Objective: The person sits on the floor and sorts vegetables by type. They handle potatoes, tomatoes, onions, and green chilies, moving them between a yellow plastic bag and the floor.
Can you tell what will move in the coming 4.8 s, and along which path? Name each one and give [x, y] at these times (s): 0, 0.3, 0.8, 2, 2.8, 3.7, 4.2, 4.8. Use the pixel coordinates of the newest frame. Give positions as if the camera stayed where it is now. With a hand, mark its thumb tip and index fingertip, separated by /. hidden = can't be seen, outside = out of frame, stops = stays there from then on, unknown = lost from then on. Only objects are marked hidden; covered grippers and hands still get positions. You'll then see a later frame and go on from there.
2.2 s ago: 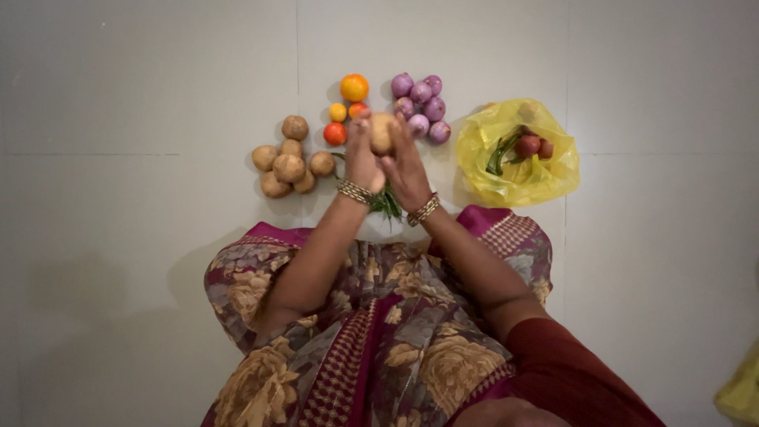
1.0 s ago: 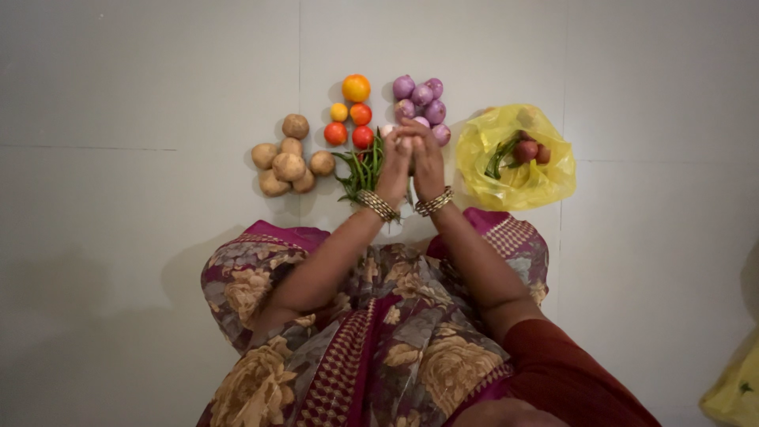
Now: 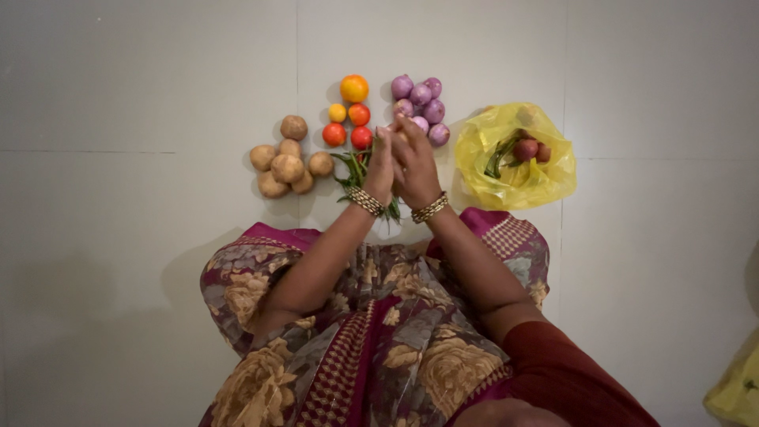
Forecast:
light brown potato: [403, 149] [416, 159] [391, 133] [406, 127] [415, 149] [386, 133] [409, 151] [389, 134]
left hand: [378, 132]/[398, 122] [434, 166]/[422, 144] [386, 130]/[390, 121] [399, 134]/[400, 107] [403, 139]/[413, 133] [372, 130]/[392, 129] [424, 157]/[409, 134] [389, 131]/[385, 121]
right hand: [390, 153]/[389, 128] [418, 136]/[410, 122] [398, 147]/[400, 119] [406, 145]/[416, 116] [405, 150]/[400, 130] [388, 157]/[384, 131] [427, 129]/[407, 120] [393, 155]/[401, 123]

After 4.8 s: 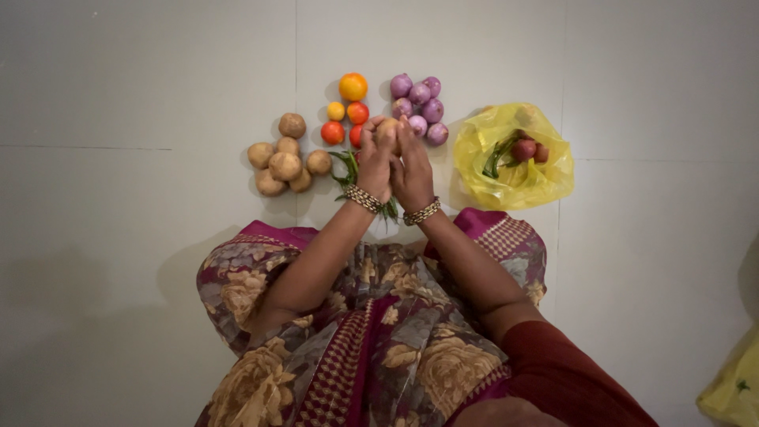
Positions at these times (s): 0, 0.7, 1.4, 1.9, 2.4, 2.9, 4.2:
light brown potato: [388, 133] [386, 130] [381, 125] [392, 134] [403, 142] hidden [425, 154]
left hand: [388, 130]/[384, 120] [369, 124]/[393, 117] [376, 125]/[383, 115] [396, 137]/[405, 119] [399, 137]/[403, 124] [378, 128]/[400, 130] [434, 161]/[418, 133]
right hand: [392, 154]/[400, 122] [388, 155]/[386, 129] [387, 159]/[386, 123] [399, 143]/[399, 112] [404, 154]/[399, 115] [397, 155]/[391, 132] [457, 120]/[426, 103]

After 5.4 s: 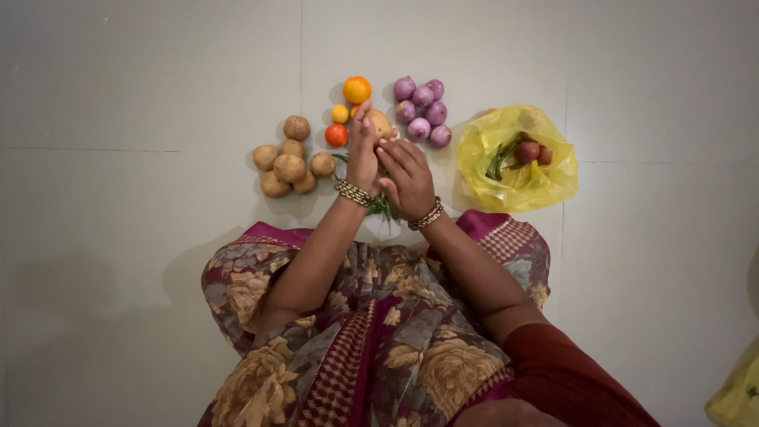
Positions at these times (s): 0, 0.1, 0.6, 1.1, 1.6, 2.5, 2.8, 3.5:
light brown potato: [377, 126] [377, 125] [399, 131] [407, 142] [396, 139] [376, 133] [407, 148] [377, 126]
left hand: [364, 119]/[371, 104] [361, 117]/[372, 101] [377, 129]/[406, 118] [404, 140]/[402, 122] [381, 133]/[407, 123] [355, 120]/[367, 111] [392, 134]/[409, 131] [365, 122]/[373, 107]
right hand: [376, 177]/[380, 147] [379, 178]/[380, 149] [395, 161]/[392, 136] [417, 132]/[405, 115] [394, 161]/[392, 129] [383, 170]/[394, 130] [407, 146]/[421, 109] [377, 179]/[381, 137]

